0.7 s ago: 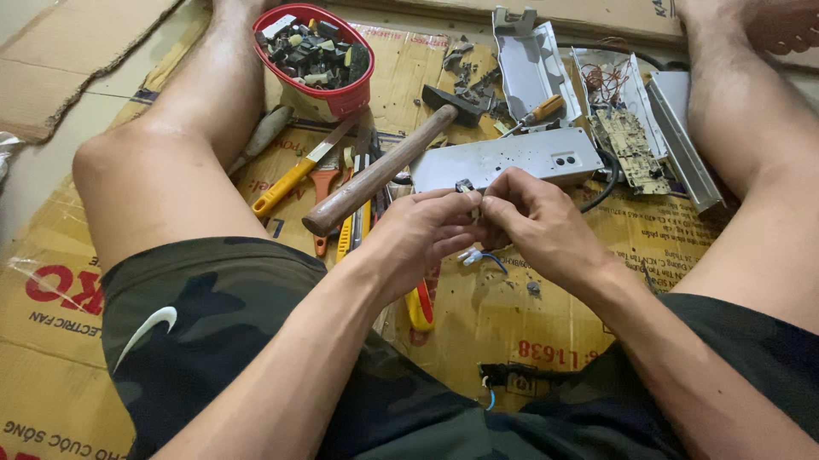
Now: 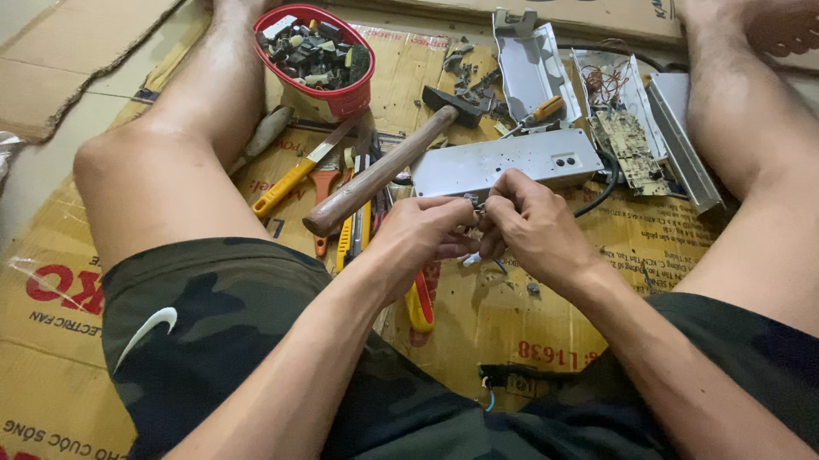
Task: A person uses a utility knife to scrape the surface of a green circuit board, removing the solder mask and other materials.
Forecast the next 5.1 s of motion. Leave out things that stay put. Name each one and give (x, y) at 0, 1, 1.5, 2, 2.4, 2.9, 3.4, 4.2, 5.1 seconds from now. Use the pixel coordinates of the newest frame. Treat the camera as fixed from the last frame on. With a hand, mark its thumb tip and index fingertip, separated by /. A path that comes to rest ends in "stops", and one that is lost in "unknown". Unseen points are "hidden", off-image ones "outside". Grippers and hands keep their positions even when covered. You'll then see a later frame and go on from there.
small black electrical component: (477, 207) (476, 202) (473, 215) (469, 195) (470, 208) (467, 198) (520, 153) (535, 146) (535, 146)
hammer with wooden handle: (394, 160) (394, 160) (394, 160) (394, 160) (394, 160) (394, 160) (397, 154) (525, 114) (515, 142)
left hand: (486, 214)/(481, 205) (473, 210)/(465, 203) (471, 211)/(464, 209) (455, 199)/(454, 194) (464, 204)/(460, 205) (454, 202)/(457, 201) (399, 161)/(394, 151) (523, 164)/(490, 209) (499, 185)/(463, 221)
right hand: (489, 203)/(482, 217) (489, 186)/(481, 194) (483, 211)/(467, 208) (556, 158)/(550, 154) (464, 216)/(468, 202) (476, 217)/(478, 192) (532, 171)/(534, 143) (546, 199)/(558, 174) (597, 190)/(594, 162)

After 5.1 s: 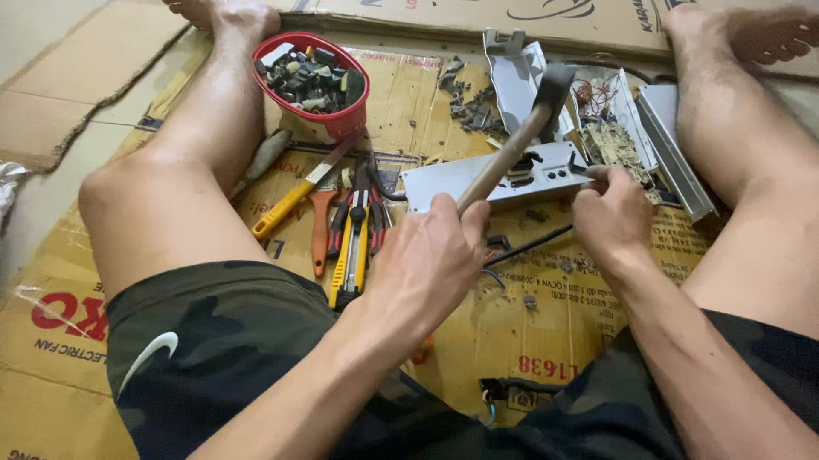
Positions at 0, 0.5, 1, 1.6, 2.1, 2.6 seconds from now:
small black electrical component: (522, 165) (522, 165) (482, 212) (468, 225) (468, 228) (462, 230)
hammer with wooden handle: (502, 164) (430, 154) (388, 168) stops
left hand: (488, 205)/(456, 239) (430, 182)/(408, 186) (479, 211)/(476, 203) (476, 224)/(470, 226) (467, 230)/(463, 232) (458, 230)/(462, 231)
right hand: (588, 204)/(585, 176) (531, 177)/(535, 159) (508, 188)/(500, 185) (478, 215)/(469, 221) (467, 228)/(469, 231) (481, 207)/(479, 211)

